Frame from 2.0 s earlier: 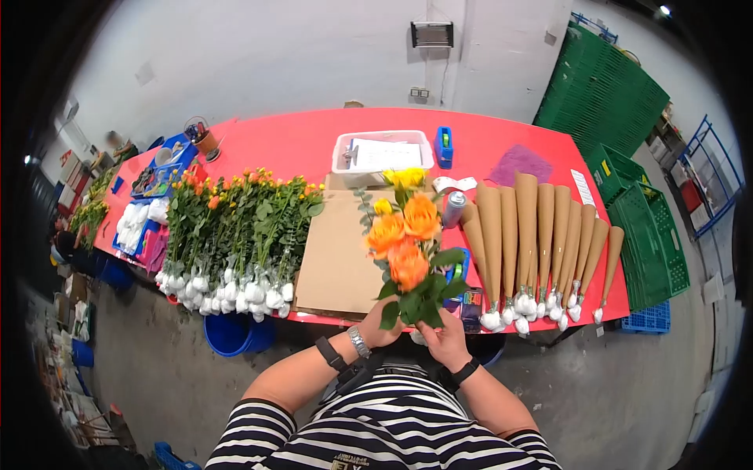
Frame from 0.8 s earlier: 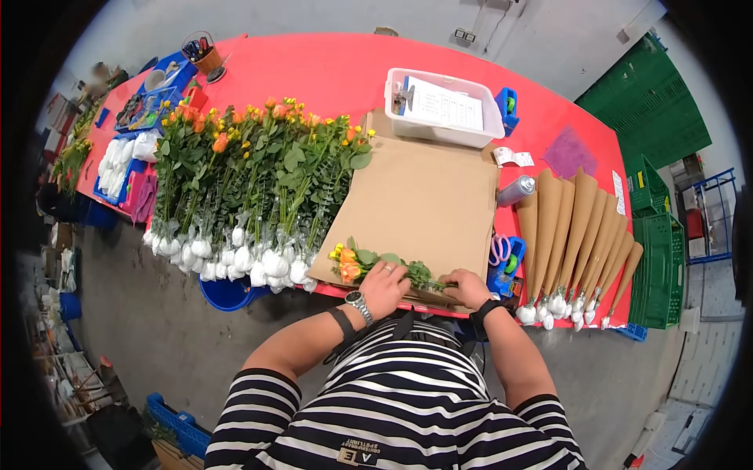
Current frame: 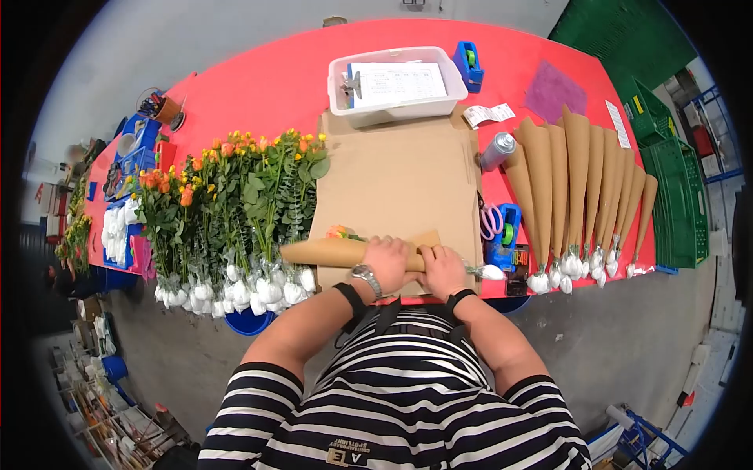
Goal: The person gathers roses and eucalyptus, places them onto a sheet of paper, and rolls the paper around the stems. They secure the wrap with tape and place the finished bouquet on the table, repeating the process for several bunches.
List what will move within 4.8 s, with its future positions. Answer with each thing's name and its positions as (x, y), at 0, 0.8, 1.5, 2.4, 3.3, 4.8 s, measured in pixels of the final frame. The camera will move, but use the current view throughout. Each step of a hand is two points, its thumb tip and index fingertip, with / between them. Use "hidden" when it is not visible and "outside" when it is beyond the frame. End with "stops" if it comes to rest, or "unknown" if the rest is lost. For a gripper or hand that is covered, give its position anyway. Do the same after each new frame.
orange and yellow rose bunch: (382, 255) (395, 271) (410, 289) (404, 289) (383, 308) (400, 276)
brown kraft paper sheet: (365, 253) (357, 276) (396, 302) (414, 300) (391, 321) (410, 295)
left hand: (406, 266)/(400, 252) (399, 284)/(399, 277) (427, 319)/(423, 304) (467, 339)/(459, 312) (434, 337)/(430, 319) (439, 326)/(429, 305)
right hand: (416, 273)/(423, 252) (426, 284)/(429, 268) (449, 310)/(458, 299) (481, 333)/(492, 321) (486, 310)/(489, 299) (474, 314)/(474, 314)

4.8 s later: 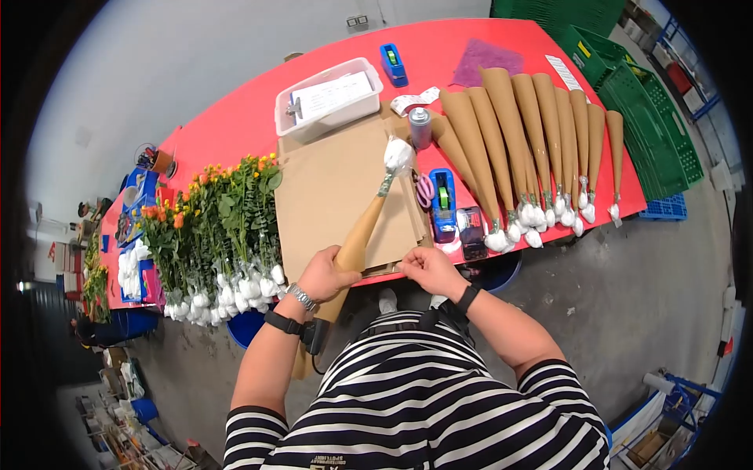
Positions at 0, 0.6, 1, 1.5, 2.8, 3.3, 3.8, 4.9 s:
orange and yellow rose bunch: (351, 256) (367, 267) (398, 264) (433, 253) (605, 138) stops
brown kraft paper sheet: (347, 264) (360, 279) (387, 275) (416, 242) (604, 129) stops
orange and yellow rose bunch: hidden hidden hidden hidden (232, 228) (225, 221) (194, 221) (339, 231)
left hand: (358, 279)/(350, 263) (359, 250)/(382, 268) (391, 266)/(411, 264) (447, 287)/(453, 268) (250, 268)/(252, 270) (247, 237)/(243, 239) (223, 246)/(231, 240) (386, 257)/(392, 236)
right hand: (400, 269)/(406, 271) (370, 271)/(379, 264) (417, 270)/(419, 263) (480, 295)/(484, 275) (505, 352)/(511, 352) (479, 362)/(480, 370) (467, 361)/(474, 366) (407, 245)/(403, 234)

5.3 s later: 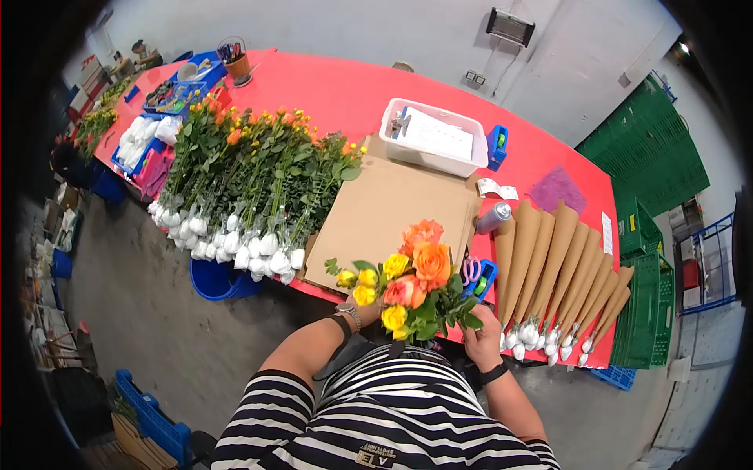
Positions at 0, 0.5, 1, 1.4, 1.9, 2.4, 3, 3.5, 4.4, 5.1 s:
orange and yellow rose bunch: (421, 294) (352, 241) (358, 256) (379, 248) (381, 252) (374, 263) (375, 266) (376, 281) (426, 336) (412, 325)
brown kraft paper sheet: (388, 217) (392, 229) (392, 231) (376, 257) (362, 245) (356, 260) (363, 261) (359, 270) (378, 313) (360, 295)
left hand: (385, 307)/(388, 295) (360, 306)/(361, 303) (368, 271)/(367, 267) (380, 245)/(377, 243) (396, 273)/(403, 264) (391, 279)/(394, 275) (391, 285)/(394, 280) (397, 309)/(400, 294) (418, 354)/(412, 335) (409, 341)/(413, 324)
right hand: (461, 320)/(464, 310) (402, 279)/(404, 268) (418, 285)/(417, 281) (403, 288)/(417, 273) (397, 288)/(416, 280) (403, 293)/(415, 283) (403, 308)/(414, 302) (412, 326)/(423, 318) (430, 350)/(443, 339) (427, 343)/(433, 331)

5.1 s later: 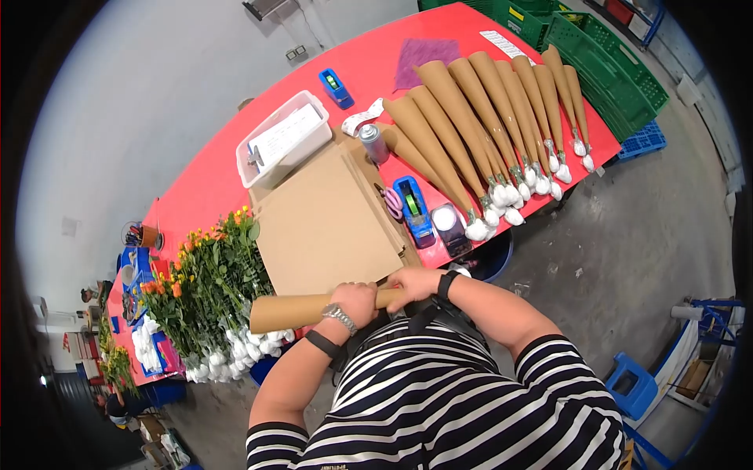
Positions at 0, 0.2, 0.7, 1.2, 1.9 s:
orange and yellow rose bunch: (347, 305) (331, 317) (330, 315) (348, 278) (392, 277)
brown kraft paper sheet: (320, 309) (320, 324) (325, 321) (344, 288) (383, 290)
left hand: (376, 312)/(367, 297) (353, 324)/(341, 309) (344, 325)/(332, 313) (361, 294)/(353, 285) (378, 269)/(392, 288)
right hand: (392, 301)/(394, 284) (427, 216)/(434, 213) (430, 238)/(435, 237) (365, 281)/(371, 281) (412, 279)/(414, 268)

